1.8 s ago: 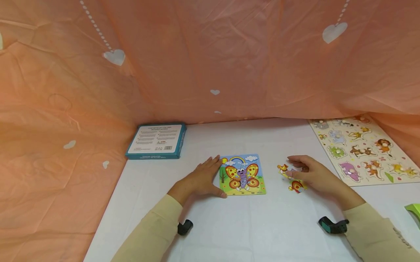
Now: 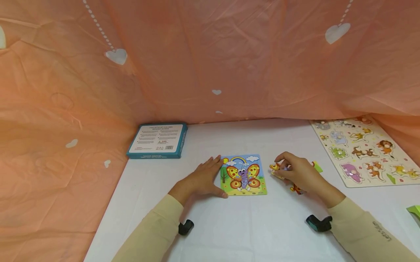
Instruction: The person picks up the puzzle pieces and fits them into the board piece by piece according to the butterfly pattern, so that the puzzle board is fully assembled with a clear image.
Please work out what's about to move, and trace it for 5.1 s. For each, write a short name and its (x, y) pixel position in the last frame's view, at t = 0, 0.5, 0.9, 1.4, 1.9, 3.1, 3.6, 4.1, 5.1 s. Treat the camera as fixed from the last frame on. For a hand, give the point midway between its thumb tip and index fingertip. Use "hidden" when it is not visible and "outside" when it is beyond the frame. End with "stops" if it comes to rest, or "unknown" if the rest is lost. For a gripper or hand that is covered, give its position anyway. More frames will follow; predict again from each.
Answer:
purple and yellow butterfly body puzzle piece: (276, 170) (259, 176) (246, 183) stops
right hand: (272, 168) (255, 174) (242, 181) (243, 182) (238, 204) (247, 189) (288, 168) (302, 171) (293, 182)

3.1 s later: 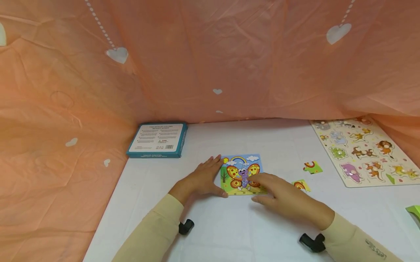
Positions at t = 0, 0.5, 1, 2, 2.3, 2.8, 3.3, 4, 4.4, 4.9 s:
orange butterfly wing puzzle piece: (301, 186) (301, 186) (301, 186) (299, 184) (292, 179) (273, 180) (259, 182) (256, 183) stops
right hand: (247, 189) (288, 167) (302, 171) (293, 181) (286, 177) (271, 178) (260, 178) (258, 179) (268, 172) (290, 161)

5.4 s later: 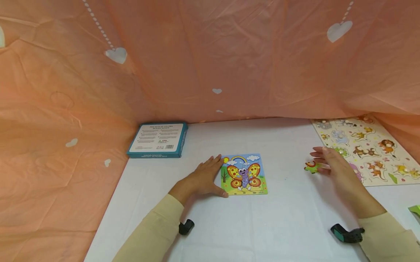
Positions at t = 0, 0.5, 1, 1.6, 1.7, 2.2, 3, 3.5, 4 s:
green corner puzzle piece with red arc: (312, 167) (312, 168) (312, 170) (316, 176) (319, 177) (314, 177) (267, 181) (239, 183) (232, 184)
right hand: (314, 151) (307, 165) (306, 168) (311, 176) (313, 177) (309, 175) (264, 178) (238, 181) (232, 181)

